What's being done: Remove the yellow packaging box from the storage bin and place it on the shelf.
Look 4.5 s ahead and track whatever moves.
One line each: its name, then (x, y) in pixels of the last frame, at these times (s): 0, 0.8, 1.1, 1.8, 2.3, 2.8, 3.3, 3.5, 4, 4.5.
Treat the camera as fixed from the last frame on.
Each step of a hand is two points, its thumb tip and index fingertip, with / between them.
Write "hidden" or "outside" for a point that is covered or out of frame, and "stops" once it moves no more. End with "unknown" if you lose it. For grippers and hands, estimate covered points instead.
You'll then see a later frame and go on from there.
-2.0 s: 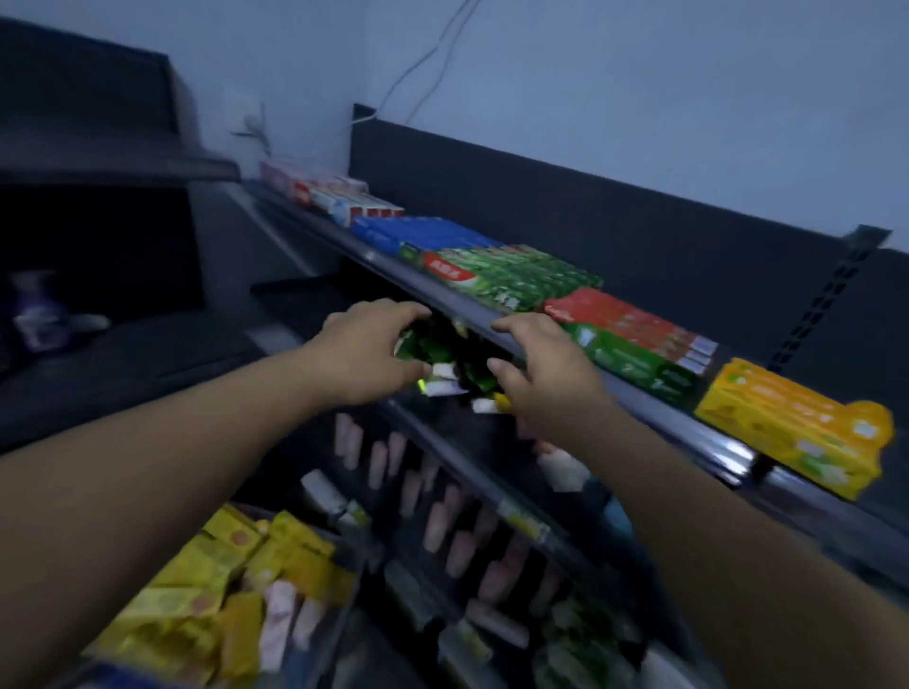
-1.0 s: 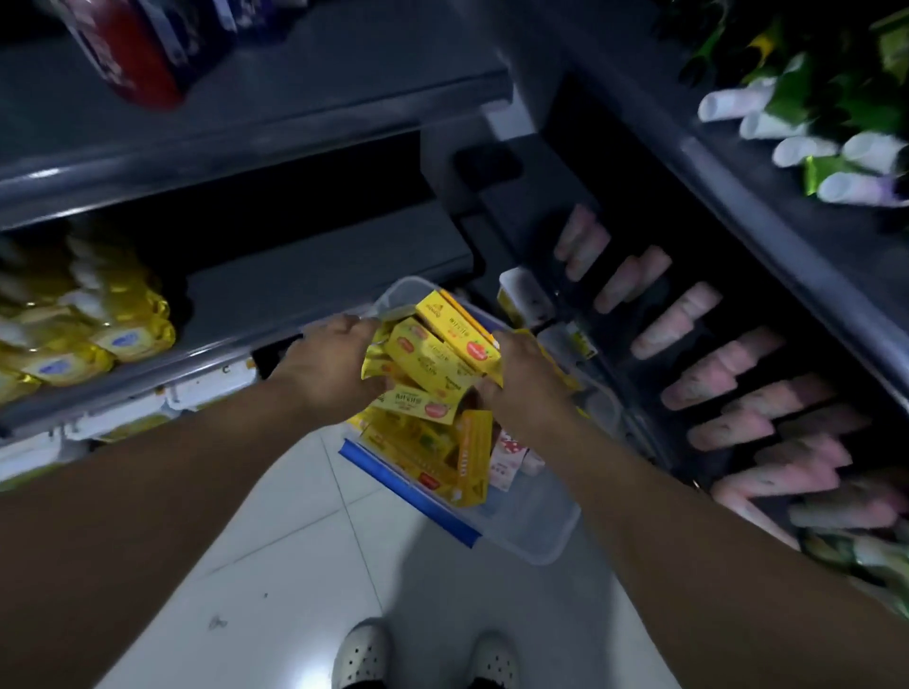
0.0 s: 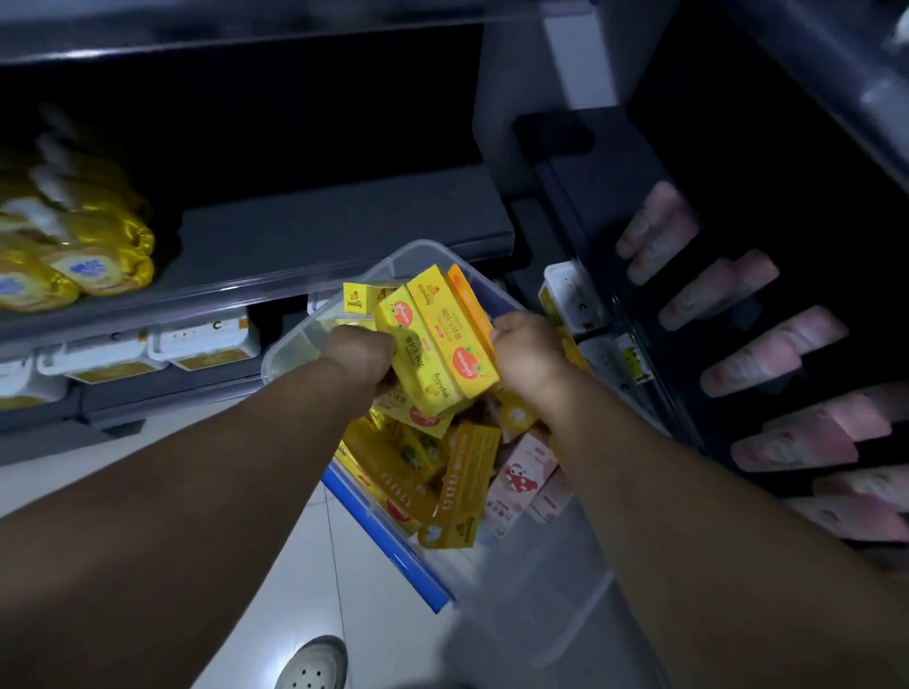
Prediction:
yellow strawberry toothpaste box with yellow tab: (413, 355) (455, 129) hidden hidden hidden hidden hidden hidden hidden hidden
yellow strawberry toothpaste box with orange eared tab: (454, 330) (620, 65) hidden hidden hidden hidden hidden hidden hidden hidden
left hand: (388, 347)/(395, 348) (376, 69)/(451, 47) unknown
right hand: (497, 333)/(486, 341) (729, 81)/(693, 52) unknown

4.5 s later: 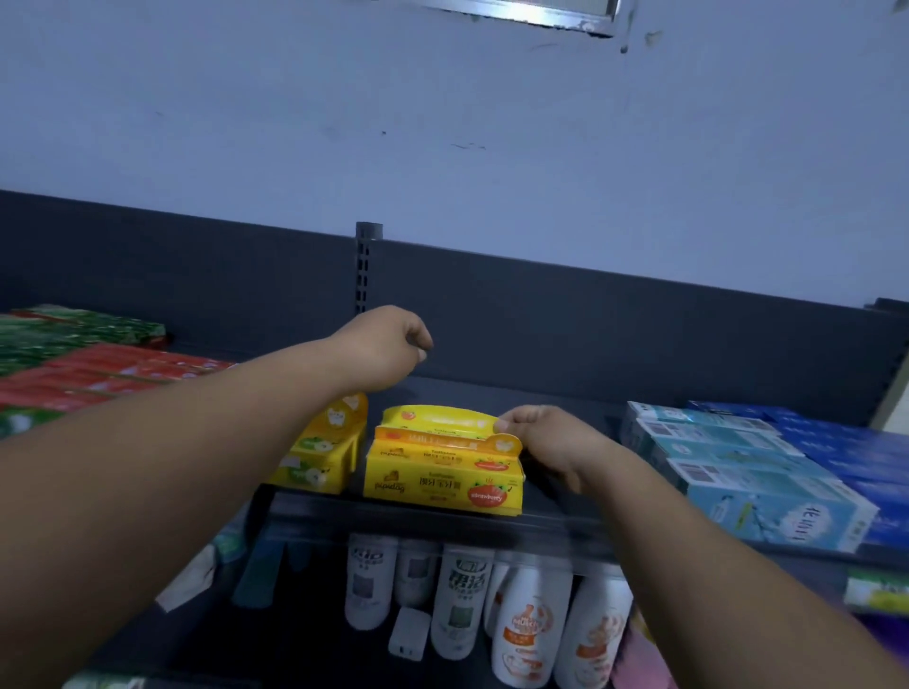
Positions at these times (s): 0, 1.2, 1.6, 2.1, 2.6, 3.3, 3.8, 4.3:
left hand: (422, 349)/(433, 346) outside unknown
right hand: (498, 424)/(490, 436) outside unknown

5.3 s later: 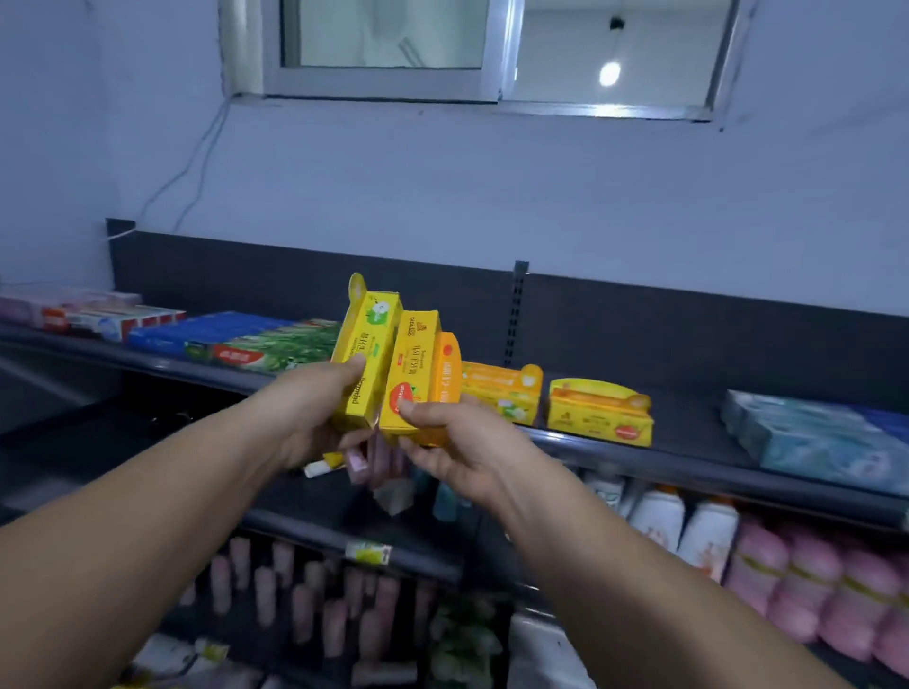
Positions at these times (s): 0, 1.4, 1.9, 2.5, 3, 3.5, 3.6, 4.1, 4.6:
yellow apple toothpaste box: (365, 352) (505, 331) (507, 365) (505, 364) (521, 363) (521, 356) (521, 356) hidden hidden
yellow strawberry toothpaste box with orange arched tab: (420, 375) (606, 326) (597, 348) (585, 380) (590, 380) (615, 373) (621, 371) hidden hidden
left hand: (366, 359)/(378, 376) (496, 317)/(495, 326) (491, 362)/(496, 370) (520, 353)/(525, 354) (526, 352)/(525, 350) (516, 356)/(489, 325) (491, 369)/(461, 336) (186, 475)/(143, 422) outside
right hand: (395, 413)/(405, 394) (612, 345)/(622, 332) (616, 365)/(615, 349) (620, 389)/(603, 386) (624, 389)/(608, 389) (542, 356)/(536, 328) (520, 371)/(511, 339) (264, 462)/(259, 416) (75, 605)/(72, 556)

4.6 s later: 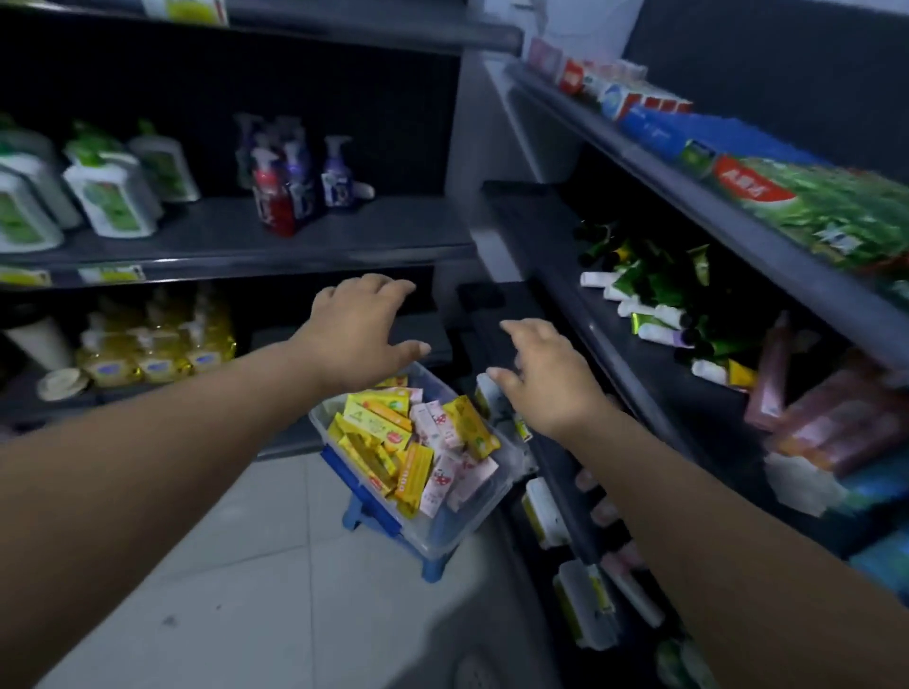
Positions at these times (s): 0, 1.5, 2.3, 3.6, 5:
yellow apple toothpaste box: (413, 476) (416, 481) (425, 409) (783, 200) outside
yellow apple toothpaste box: (470, 426) (460, 419) (469, 384) (849, 253) outside
left hand: (429, 339)/(411, 272) (409, 456)/(410, 439) (419, 393)/(419, 394) (818, 130)/(834, 107) outside
right hand: (492, 363)/(505, 317) (459, 417)/(457, 394) (479, 363)/(480, 368) (885, 172)/(906, 184) outside

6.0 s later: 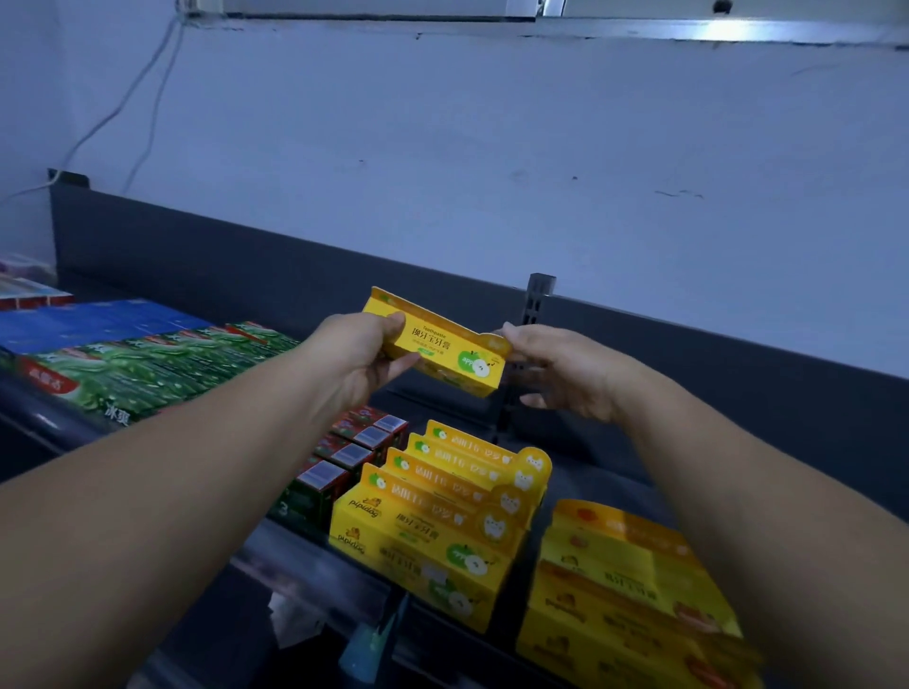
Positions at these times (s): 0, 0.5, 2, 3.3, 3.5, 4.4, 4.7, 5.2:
yellow apple toothpaste box: (438, 344) (532, 405) hidden hidden hidden hidden hidden hidden
left hand: (407, 323)/(409, 328) (459, 395)/(472, 369) (121, 455)/(89, 344) outside outside outside outside outside
right hand: (500, 323)/(486, 348) (564, 402)/(562, 410) (213, 423)/(255, 348) outside outside outside outside outside

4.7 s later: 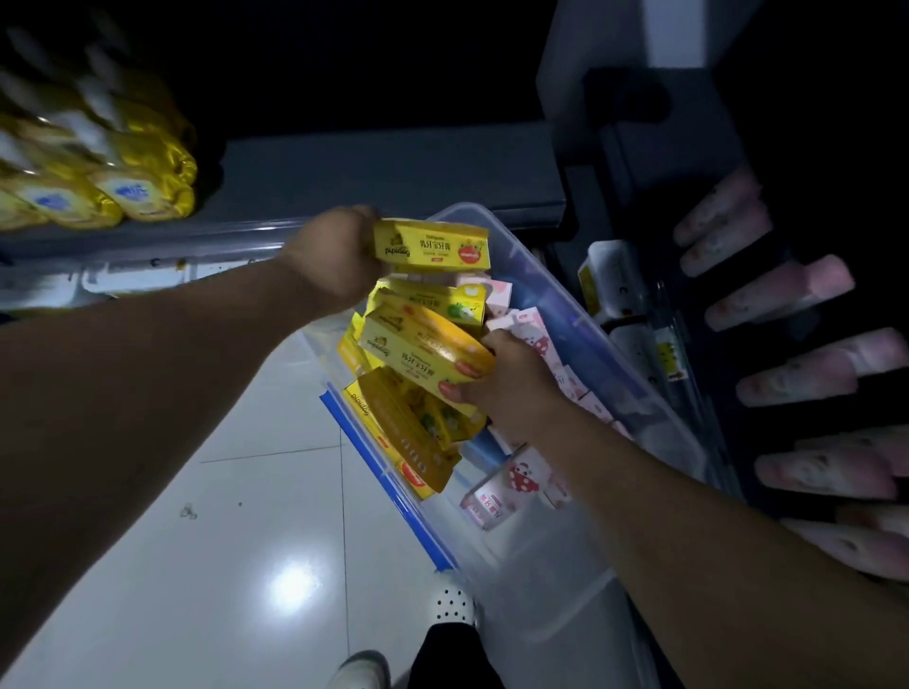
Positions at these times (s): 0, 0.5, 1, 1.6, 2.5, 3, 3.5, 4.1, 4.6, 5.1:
yellow strawberry toothpaste box with orange arched tab: (432, 244) (478, 72) hidden hidden hidden hidden hidden hidden hidden hidden
pale yellow strawberry toothpaste box with orange arched tab: (425, 351) (539, 345) hidden hidden hidden hidden hidden hidden hidden hidden
left hand: (388, 258)/(385, 229) (341, 78)/(349, 54) unknown
right hand: (434, 389)/(456, 352) (590, 407)/(638, 341) unknown

